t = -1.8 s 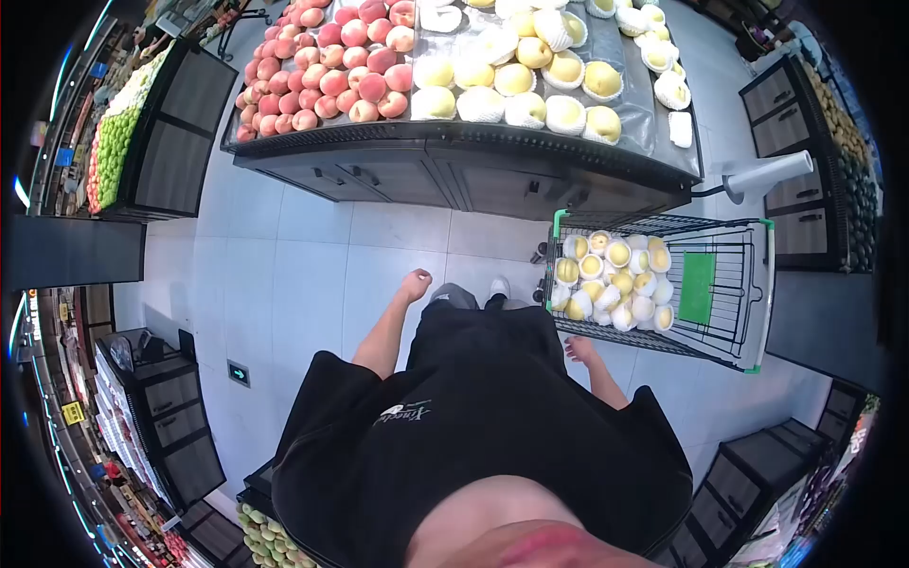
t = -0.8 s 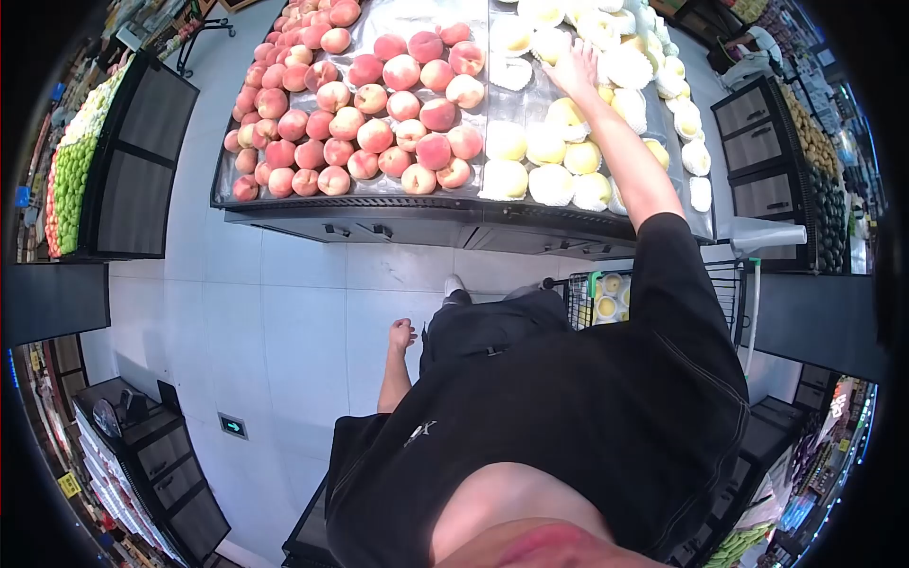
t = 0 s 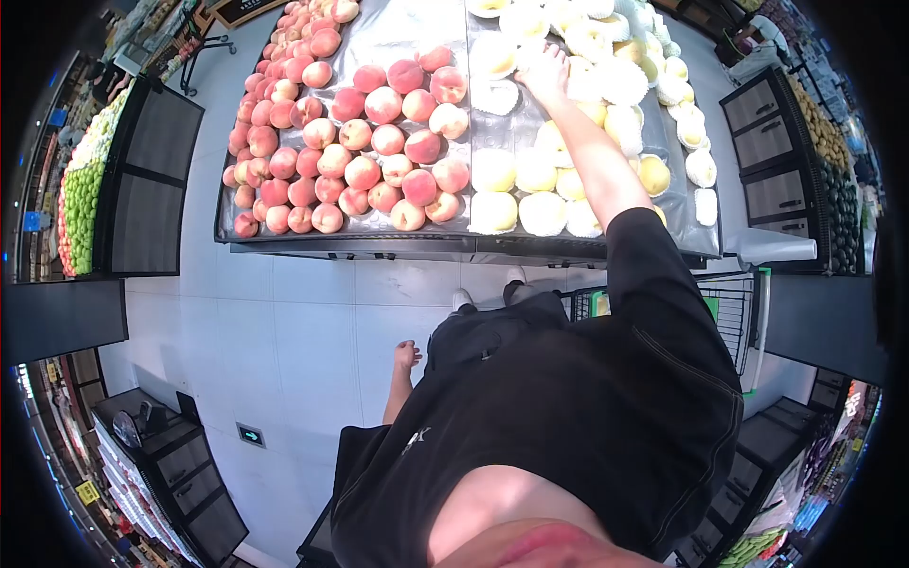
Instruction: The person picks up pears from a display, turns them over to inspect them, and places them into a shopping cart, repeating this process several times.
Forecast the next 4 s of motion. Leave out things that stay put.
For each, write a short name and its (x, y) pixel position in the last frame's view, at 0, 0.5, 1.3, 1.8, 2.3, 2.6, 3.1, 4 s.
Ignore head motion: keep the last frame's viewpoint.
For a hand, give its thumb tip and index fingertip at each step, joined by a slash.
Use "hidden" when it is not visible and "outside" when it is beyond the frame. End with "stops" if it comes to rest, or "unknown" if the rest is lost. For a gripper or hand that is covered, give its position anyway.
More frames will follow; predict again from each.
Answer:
yellow pear: (535, 60) (557, 63) (633, 138) (644, 172) (633, 155) (591, 188) (567, 224) (524, 237)
white foam net sleeve: (533, 60) (543, 62) (584, 120) (514, 109) (514, 134) stops
left hand: (411, 340)/(412, 342) (432, 321)/(430, 322) (640, 176)/(663, 131) (550, 93)/(538, 83) (617, 169)/(603, 146) (578, 165)/(579, 155) (599, 253)/(566, 188) (489, 222)/(517, 200)
right hand: (519, 74)/(546, 46) (545, 76)/(572, 52) (649, 128)/(606, 113) (664, 156)/(625, 155) (662, 148)/(634, 131) (635, 153)/(608, 148) (605, 217)/(564, 198) (517, 236)/(515, 217)

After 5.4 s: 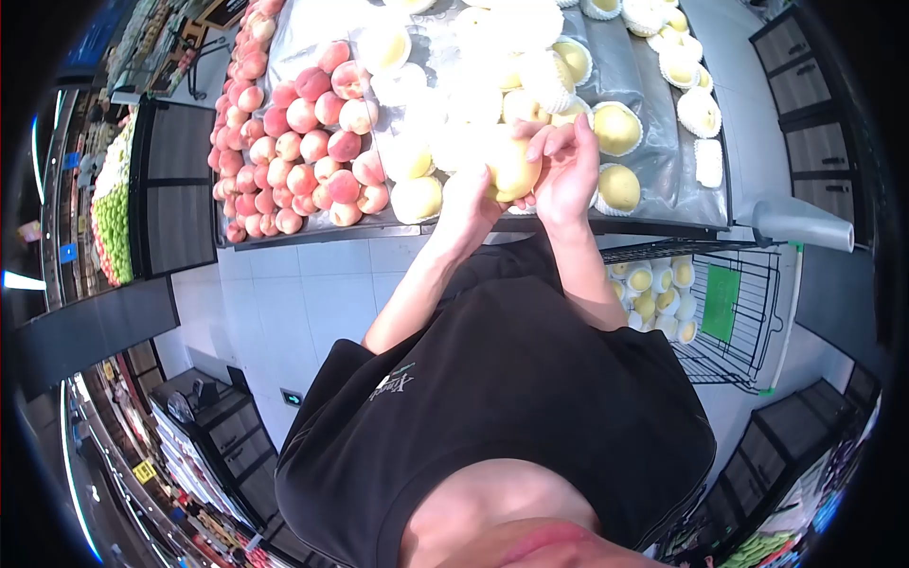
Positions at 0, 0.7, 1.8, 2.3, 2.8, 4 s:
yellow pear: (508, 165) (521, 164) (375, 147) (528, 180) (525, 145) (469, 147)
white foam net sleeve: (423, 114) (423, 114) (423, 114) (434, 111) (474, 151) (493, 144)
left hand: (487, 166)/(507, 147) (539, 202)/(555, 153) (350, 165)/(394, 124) (443, 123)/(418, 89) (420, 152)/(445, 124) (470, 176)/(434, 119)
right hand: (584, 123)/(555, 151) (550, 138)/(515, 129) (504, 168)/(483, 143) (563, 163)/(515, 157) (557, 118)/(512, 115) (500, 109)/(453, 111)

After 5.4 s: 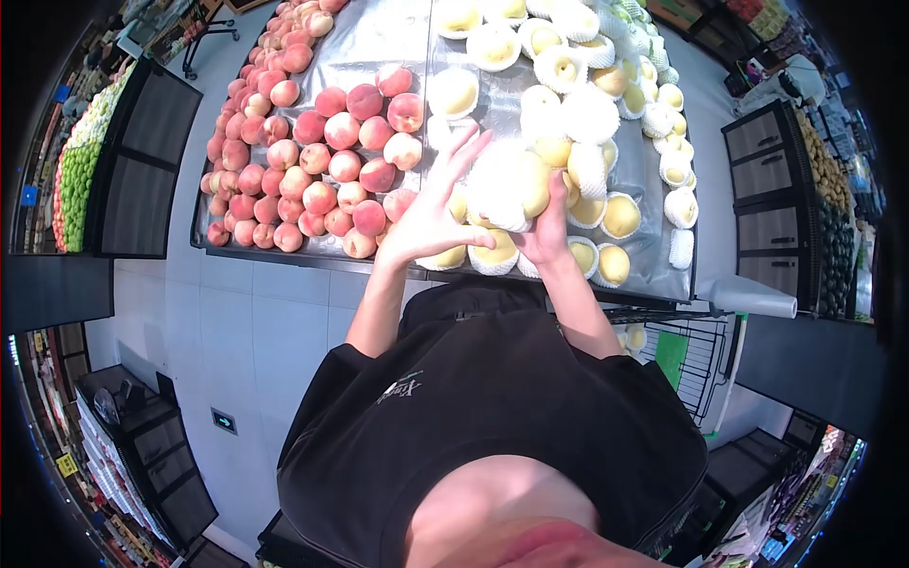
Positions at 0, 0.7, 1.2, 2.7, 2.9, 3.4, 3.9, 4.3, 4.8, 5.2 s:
yellow pear: (517, 186) (516, 197) (532, 199) (577, 225) (577, 229) (561, 240) (506, 287) (479, 349) (572, 432) (591, 504)
white foam net sleeve: (500, 186) (505, 187) (531, 188) (575, 225) (576, 229) (561, 240) (506, 286) (479, 349) (573, 434) (593, 507)
large pear in white foam net: (453, 94) (453, 94) (453, 94) (482, 84) (466, 99) (491, 172) (420, 237) (401, 274) (521, 469) (579, 526)
left hand: (506, 241)/(482, 135) (511, 216)/(495, 163) (521, 208)/(512, 165) (481, 67)/(455, 55) (430, 94)/(458, 73) (439, 164)/(510, 134) (379, 220)/(453, 196) (366, 249)/(435, 240) (497, 483)/(548, 424) (572, 530)/(604, 495)
right hand: (563, 170)/(503, 157) (506, 232)/(541, 163) (532, 210)/(551, 171) (611, 218)/(573, 206) (606, 216)/(570, 206) (589, 221)/(550, 214) (543, 273)/(495, 260) (517, 341)/(473, 321) (596, 444)/(577, 411) (610, 510)/(607, 490)

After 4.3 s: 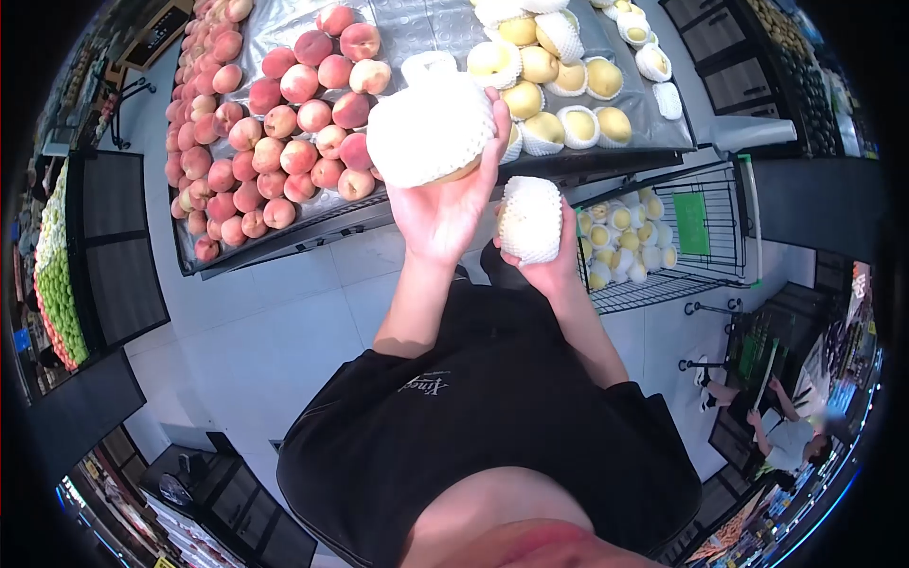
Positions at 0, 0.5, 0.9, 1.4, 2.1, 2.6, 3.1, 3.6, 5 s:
yellow pear: (531, 219) (651, 283) (686, 368) (696, 345) (662, 260) (640, 239) (607, 225) (595, 220) hidden
white foam net sleeve: (531, 219) (653, 284) (688, 370) (697, 346) (662, 260) (640, 240) (605, 226) (593, 221) hidden
large pear in white foam net: (432, 132) (647, 338) (703, 395) (679, 339) (634, 253) (620, 243) (589, 230) (586, 226) hidden
left hand: (381, 128)/(458, 85) (614, 352)/(638, 265) (693, 390)/(703, 346) (666, 317)/(677, 316) (623, 238)/(622, 236) (624, 239)/(598, 234) (596, 237)/(579, 216) (591, 234)/(579, 219) (493, 417)/(494, 416)
right hand: (566, 196)/(514, 192) (678, 290)/(649, 257) (705, 370)/(697, 347) (705, 343)/(700, 328) (676, 250)/(658, 247) (646, 225)/(636, 229) (608, 235)/(601, 215) (593, 228)/(591, 204) (571, 320)/(566, 313)

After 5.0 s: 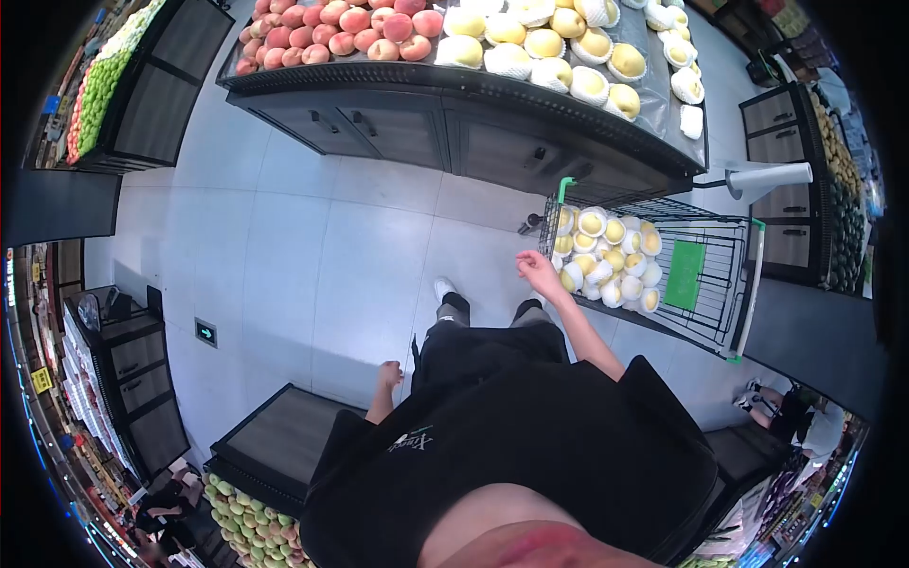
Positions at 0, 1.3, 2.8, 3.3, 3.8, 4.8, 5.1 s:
yellow pear in white foam net: hidden outside outside outside (525, 10) (576, 10) (568, 15)
left hand: (396, 362)/(399, 363) (391, 207)/(390, 213) outside outside outside/(517, 11) (554, 19)/(577, 7) (552, 23)/(577, 2)
right hand: (518, 264)/(516, 258) outside outside outside outside (611, 16)/outside (595, 11)/(554, 3)

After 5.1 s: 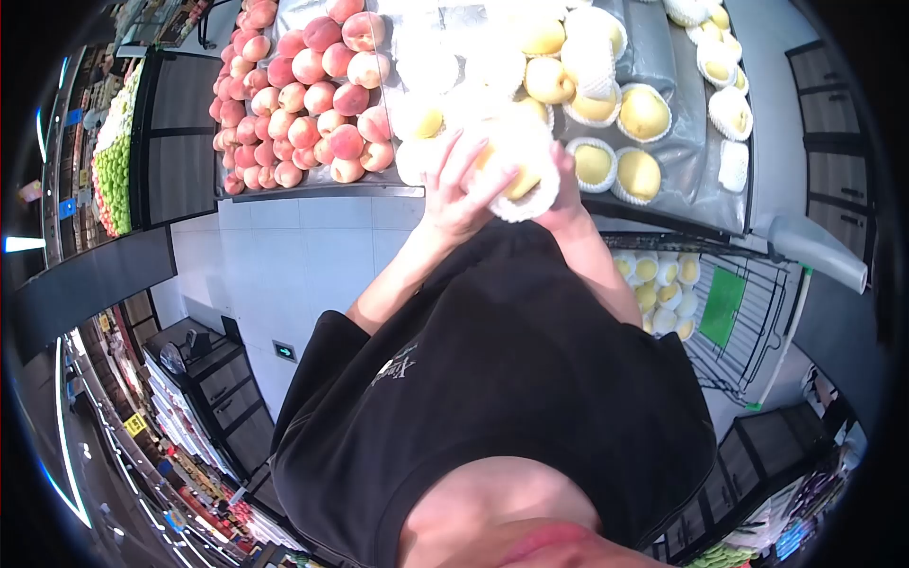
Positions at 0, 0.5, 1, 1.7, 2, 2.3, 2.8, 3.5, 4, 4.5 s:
yellow pear in white foam net: (514, 170) (489, 154) (490, 142) (494, 157) (498, 163) (504, 163) (436, 126) (413, 53) (444, 27) (440, 42)
left hand: (497, 176)/(514, 170) (498, 166)/(487, 126) (489, 171)/(480, 97) (450, 116)/(457, 107) (486, 139)/(510, 120) (485, 198)/(517, 115) (442, 143)/(435, 102) (428, 60)/(394, 35) (455, 36)/(428, 6) (453, 55)/(424, 15)
right hand: (560, 143)/(497, 127) (565, 109)/(504, 93) (520, 147)/(488, 99) (536, 157)/(489, 129) (539, 166)/(497, 131) (546, 168)/(507, 143) (471, 92)/(471, 94) (481, 1)/outside outside outside

